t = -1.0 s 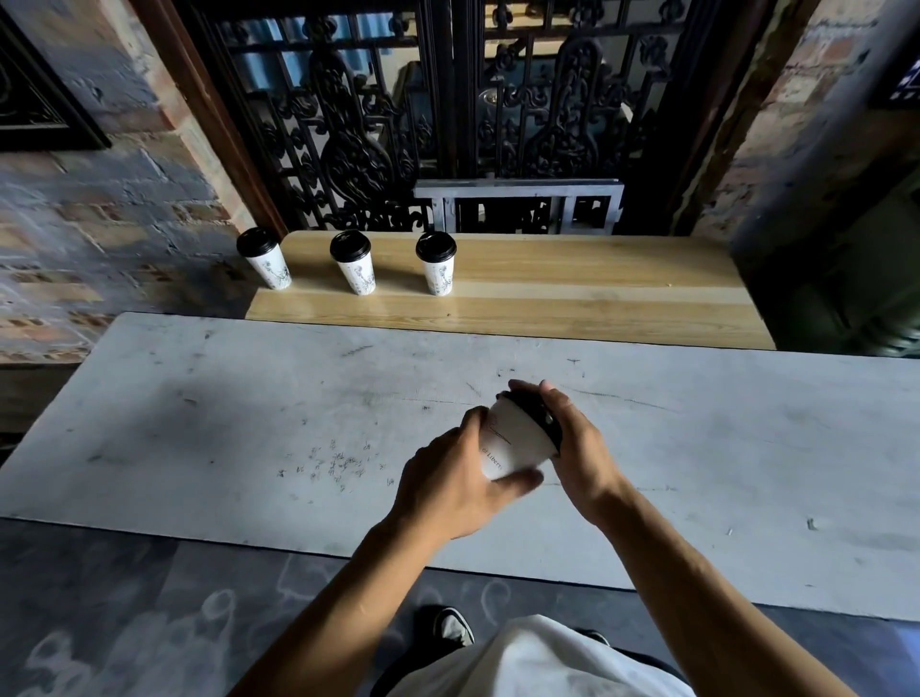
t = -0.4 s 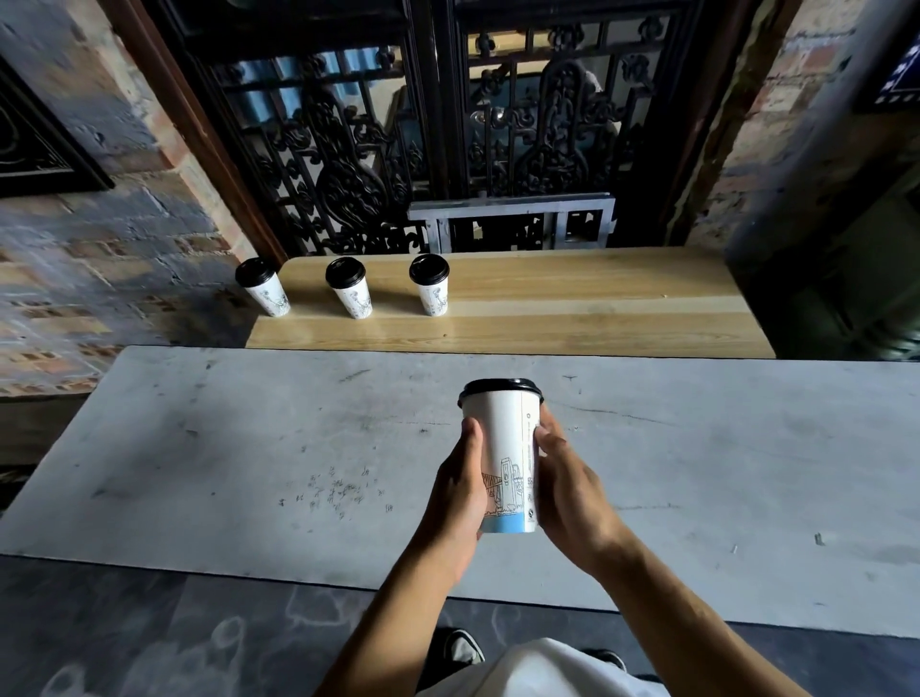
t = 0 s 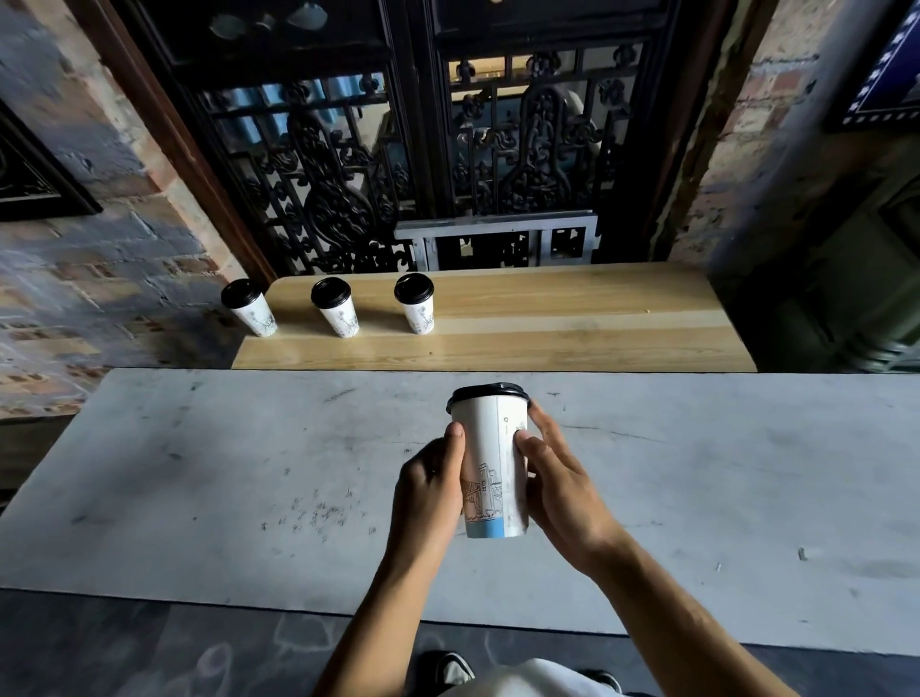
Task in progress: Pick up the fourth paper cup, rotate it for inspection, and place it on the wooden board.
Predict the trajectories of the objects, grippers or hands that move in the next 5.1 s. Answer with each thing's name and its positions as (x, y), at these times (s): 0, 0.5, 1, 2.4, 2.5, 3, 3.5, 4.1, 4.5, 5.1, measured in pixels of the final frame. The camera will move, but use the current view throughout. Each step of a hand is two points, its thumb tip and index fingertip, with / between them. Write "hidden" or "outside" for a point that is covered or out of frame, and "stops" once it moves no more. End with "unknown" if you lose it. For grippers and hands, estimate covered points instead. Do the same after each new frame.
white paper cup with black lid: (492, 460) (516, 448) (520, 444) (518, 440) (518, 439) (517, 435) (517, 441) (514, 436) (521, 438) (537, 424)
left hand: (456, 422)/(472, 470) (498, 441)/(485, 422) (482, 440)/(493, 419) (465, 445)/(489, 410) (466, 442)/(491, 409) (505, 440)/(482, 415) (473, 455)/(481, 420) (495, 441)/(486, 419) (486, 447)/(485, 420) (526, 451)/(510, 414)
right hand: (519, 433)/(511, 400) (531, 420)/(525, 396) (554, 424)/(549, 394) (543, 429)/(531, 400) (542, 429)/(527, 408) (553, 435)/(544, 397) (543, 451)/(536, 403) (548, 443)/(541, 405) (551, 449)/(543, 405) (556, 443)/(556, 395)

